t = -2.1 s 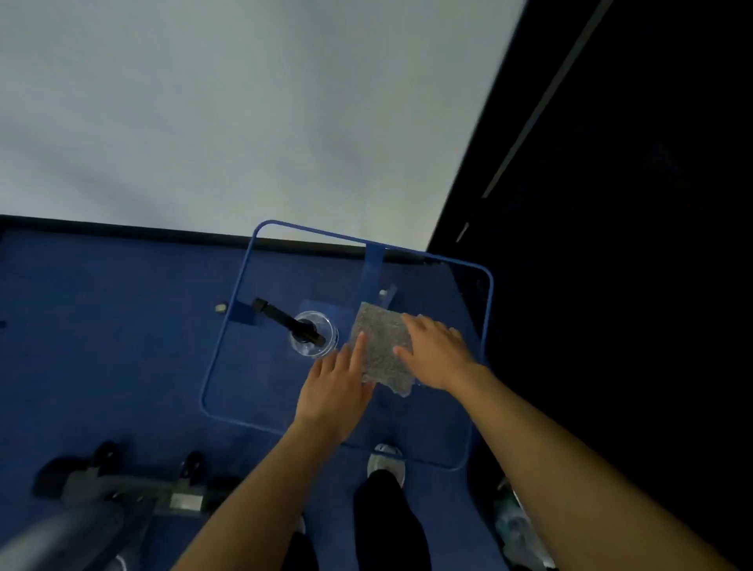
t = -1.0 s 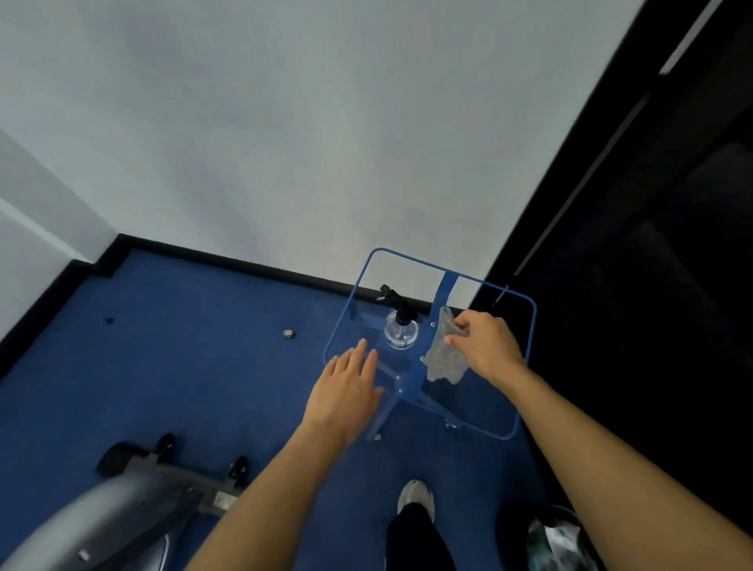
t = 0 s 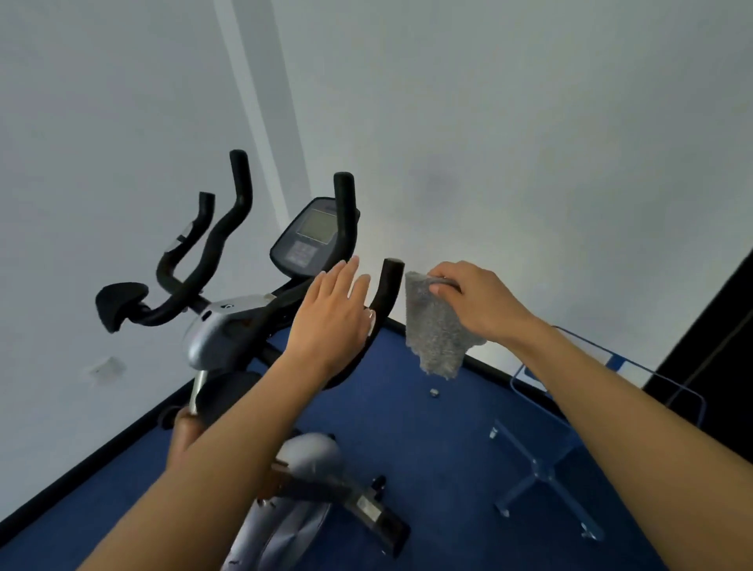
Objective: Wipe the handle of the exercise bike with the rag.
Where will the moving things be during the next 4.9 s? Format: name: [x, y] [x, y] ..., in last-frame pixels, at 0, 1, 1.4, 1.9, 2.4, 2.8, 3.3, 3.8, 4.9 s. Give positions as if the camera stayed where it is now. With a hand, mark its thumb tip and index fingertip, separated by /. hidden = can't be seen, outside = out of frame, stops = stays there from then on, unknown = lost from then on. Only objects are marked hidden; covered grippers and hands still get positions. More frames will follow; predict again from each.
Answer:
gray rag: [438, 327] [316, 239] [332, 227] [320, 212] [320, 207] [318, 213] [309, 221] [304, 245] [277, 275]
left hand: [366, 308]/[361, 273] [326, 176]/[337, 155] [332, 179]/[338, 172] [335, 188]/[346, 171] [338, 176]/[347, 171] [337, 177]/[347, 172] [337, 178]/[345, 171] [338, 180]/[346, 171] [339, 250]/[333, 183]
right hand: [432, 283]/[424, 288] [326, 210]/[323, 201] [336, 197]/[358, 187] [338, 209]/[360, 193] [338, 206]/[359, 187] [338, 205]/[341, 202] [339, 216]/[338, 209] [331, 237]/[326, 243] [283, 293]/[291, 279]

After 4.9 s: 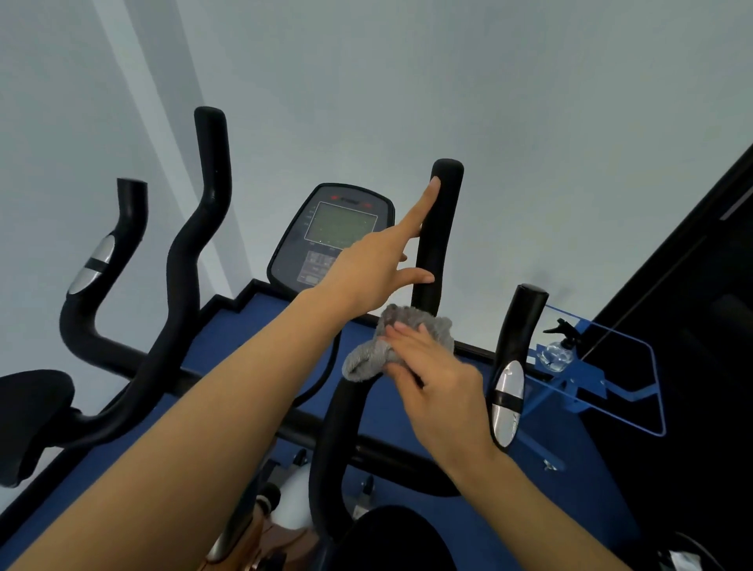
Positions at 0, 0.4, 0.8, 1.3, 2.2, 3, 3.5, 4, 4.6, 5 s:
gray rag: [391, 339] [364, 367] [365, 413] [310, 458] [321, 509] [378, 447] [438, 455] [472, 443] [527, 421] [494, 380]
left hand: [435, 276]/[435, 176] [436, 277]/[433, 175] [425, 310]/[435, 244] [408, 328]/[423, 287] [404, 326]/[416, 290] [363, 370]/[372, 331] [366, 371]/[369, 332] [364, 374]/[370, 336] [413, 352]/[413, 302] [420, 369]/[410, 307]
right hand: [385, 359]/[380, 330] [350, 392]/[346, 365] [381, 411]/[369, 374] [318, 455]/[312, 416] [324, 511]/[300, 498] [356, 454]/[359, 430] [390, 479]/[373, 432] [422, 485]/[395, 445] [511, 434]/[533, 379] [468, 404]/[480, 357]

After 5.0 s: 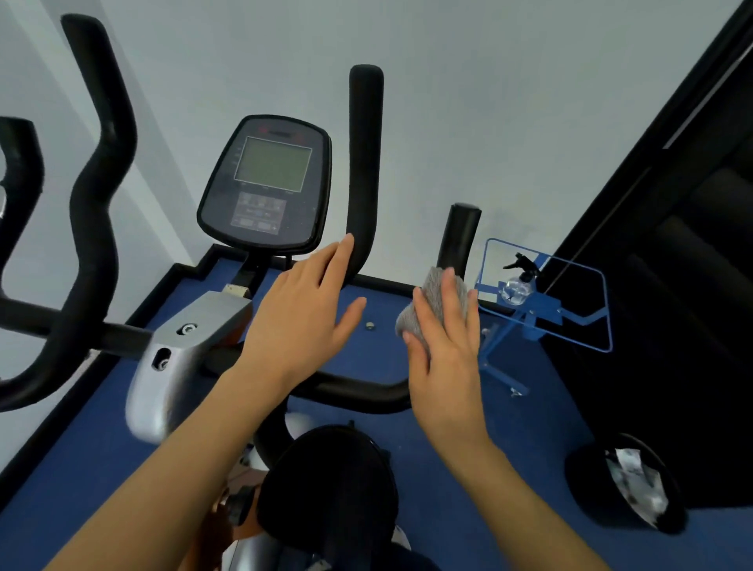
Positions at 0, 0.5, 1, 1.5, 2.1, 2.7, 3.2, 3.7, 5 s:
gray rag: [431, 301] [431, 295] [456, 251] [450, 245] [459, 218] [431, 222] [321, 460] [366, 478] outside
left hand: [359, 300]/[344, 238] [359, 294]/[345, 241] [360, 292]/[347, 239] [362, 287]/[346, 239] [362, 287]/[348, 238] [291, 351]/[286, 311] [282, 393]/[274, 343] [280, 396]/[276, 342] outside/[159, 498]
right hand: [407, 328]/[416, 281] [408, 319]/[405, 281] [436, 275]/[448, 230] [429, 248]/[479, 225] [429, 225]/[476, 198] [420, 236]/[424, 192] [307, 477]/[328, 418] [295, 514]/[319, 461] outside

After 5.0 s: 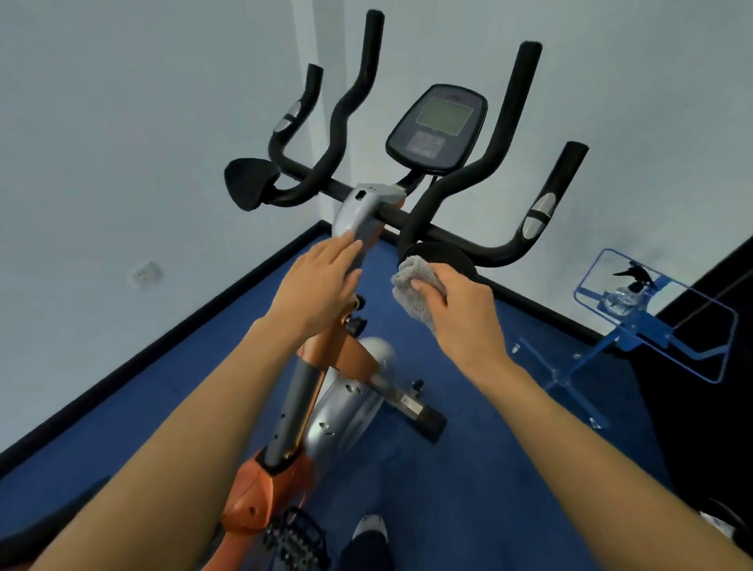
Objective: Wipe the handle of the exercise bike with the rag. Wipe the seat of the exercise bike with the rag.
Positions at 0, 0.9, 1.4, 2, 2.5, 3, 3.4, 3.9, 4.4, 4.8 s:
gray rag: [414, 287] outside outside outside outside outside [97, 146] [214, 124] [287, 102] [286, 85]
left hand: [358, 269]/[358, 236] outside unknown
right hand: [414, 277]/[407, 272] outside outside outside outside outside [95, 108]/[109, 107] [219, 84]/[231, 84] [296, 77]/[301, 74] [281, 88]/[288, 83]

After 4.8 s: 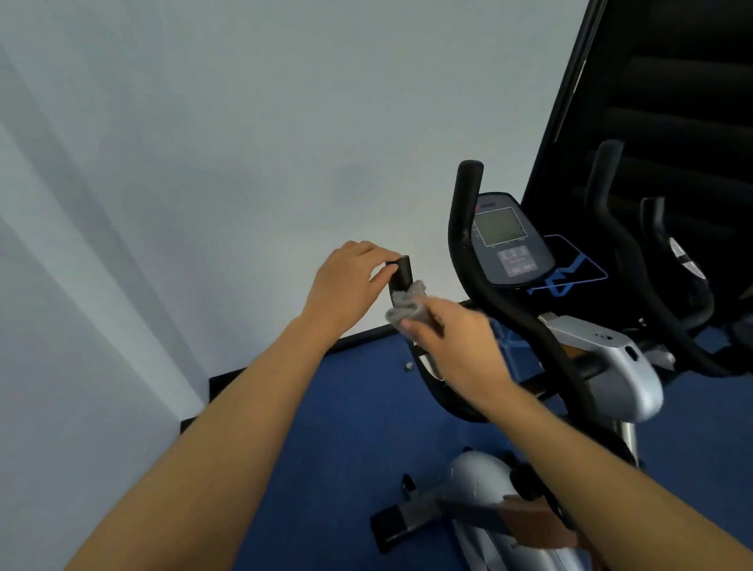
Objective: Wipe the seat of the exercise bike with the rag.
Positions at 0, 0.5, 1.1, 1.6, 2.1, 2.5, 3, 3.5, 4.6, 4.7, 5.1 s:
gray rag: [408, 308] [402, 314] [400, 322] [404, 319] [419, 354] [445, 362] [453, 404] [490, 396] [559, 341] [555, 348] [573, 348]
left hand: [392, 261]/[397, 253] [398, 267]/[393, 260] [395, 266]/[391, 259] [395, 267]/[391, 258] [396, 273]/[394, 255] [410, 302]/[394, 257] [425, 339]/[403, 302] [422, 336]/[405, 300] [443, 334]/[433, 295] stops
right hand: [406, 317]/[402, 303] [414, 298]/[406, 292] [391, 332]/[397, 313] [396, 319]/[401, 289] [407, 390]/[406, 360] [439, 348]/[439, 324] [447, 398]/[445, 371] [487, 404]/[463, 371] [553, 338]/[548, 302] [551, 350]/[545, 314] [567, 351]/[566, 312]

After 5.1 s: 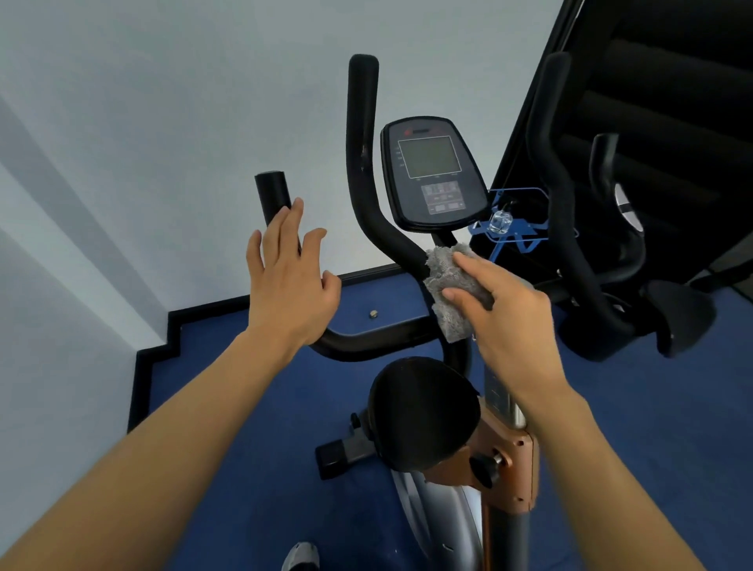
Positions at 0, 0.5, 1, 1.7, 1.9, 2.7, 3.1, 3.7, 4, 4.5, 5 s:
gray rag: [453, 290] [446, 303] [427, 267] [389, 242] [369, 223] [389, 197] [388, 160] [362, 178] [368, 91] [375, 177] [422, 264]
left hand: [323, 268]/[318, 227] [332, 266]/[319, 233] [331, 261]/[320, 234] [337, 262]/[322, 237] [339, 259]/[323, 236] [330, 256]/[321, 237] [331, 258]/[321, 238] [333, 256]/[320, 237] [333, 255]/[322, 235] [335, 259]/[317, 243] [349, 310]/[330, 274]
right hand: [445, 292]/[453, 250] [436, 302]/[449, 262] [419, 253]/[423, 224] [389, 245]/[390, 211] [373, 235]/[377, 208] [392, 177]/[401, 188] [399, 139]/[396, 167] [370, 163]/[382, 187] [366, 78]/[375, 108] [380, 167]/[386, 196] [416, 242]/[419, 252]

